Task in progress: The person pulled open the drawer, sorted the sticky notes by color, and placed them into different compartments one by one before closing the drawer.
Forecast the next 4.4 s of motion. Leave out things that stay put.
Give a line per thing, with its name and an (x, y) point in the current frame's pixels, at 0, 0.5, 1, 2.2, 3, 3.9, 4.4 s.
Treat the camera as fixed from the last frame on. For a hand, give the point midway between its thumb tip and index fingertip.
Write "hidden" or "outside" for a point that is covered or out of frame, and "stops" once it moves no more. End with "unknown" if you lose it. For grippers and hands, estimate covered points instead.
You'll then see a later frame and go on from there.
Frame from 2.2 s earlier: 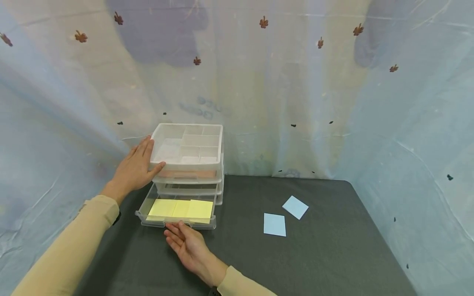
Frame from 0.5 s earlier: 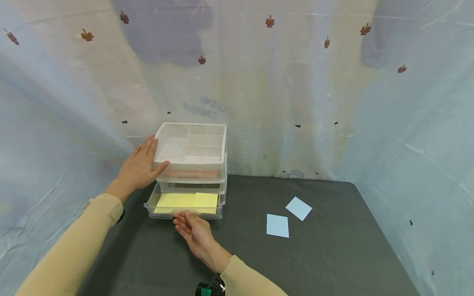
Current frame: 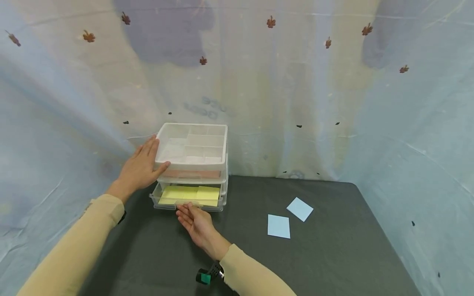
clear plastic drawer with yellow sticky notes: (189, 197) (191, 191) (193, 187) stops
right hand: (182, 205) (185, 195) (186, 188) (190, 199) (193, 200) (193, 201) (191, 207)

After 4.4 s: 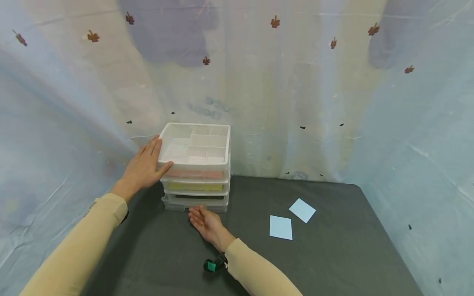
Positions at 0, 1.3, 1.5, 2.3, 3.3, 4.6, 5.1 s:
clear plastic drawer with ribbed base: (195, 203) (190, 216) stops
right hand: (193, 208) (186, 228) (186, 230) (185, 233) (194, 227) (266, 207) (283, 214)

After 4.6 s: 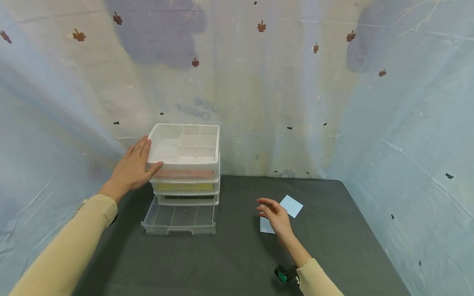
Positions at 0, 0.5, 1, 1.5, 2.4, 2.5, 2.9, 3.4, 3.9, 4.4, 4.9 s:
right hand: (256, 204) (272, 210) (275, 214) (274, 218) (272, 221) (272, 221) (271, 221) (272, 220) (274, 221) (271, 217) (266, 214)

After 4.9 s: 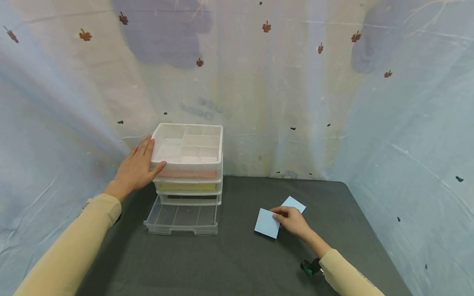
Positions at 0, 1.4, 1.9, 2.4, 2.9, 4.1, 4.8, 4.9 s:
light blue sticky note pad: (267, 224) (232, 212) (217, 211) (206, 210) (194, 210) (176, 213) (172, 212) (171, 213)
right hand: (269, 215) (235, 204) (220, 202) (209, 201) (197, 200) (176, 204) (173, 202) (172, 203)

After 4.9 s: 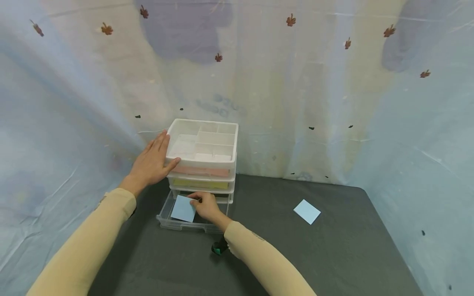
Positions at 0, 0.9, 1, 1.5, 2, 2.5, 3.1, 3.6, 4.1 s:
right hand: (185, 200) (183, 206) (183, 206) (185, 206) (189, 204) (198, 201) (224, 200) (254, 199) (284, 199)

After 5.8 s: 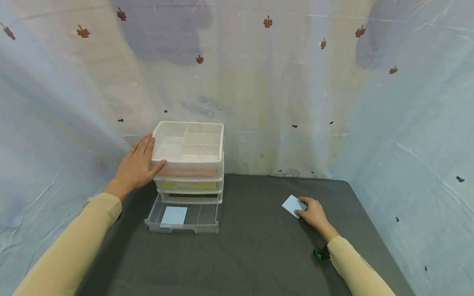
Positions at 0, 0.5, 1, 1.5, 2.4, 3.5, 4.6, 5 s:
light blue sticky note pad: (294, 206) (294, 206) (295, 208) (295, 207) (276, 199) (246, 193) (216, 199) (209, 200)
right hand: (295, 206) (295, 204) (298, 203) (300, 200) (281, 192) (251, 186) (219, 191) (212, 191)

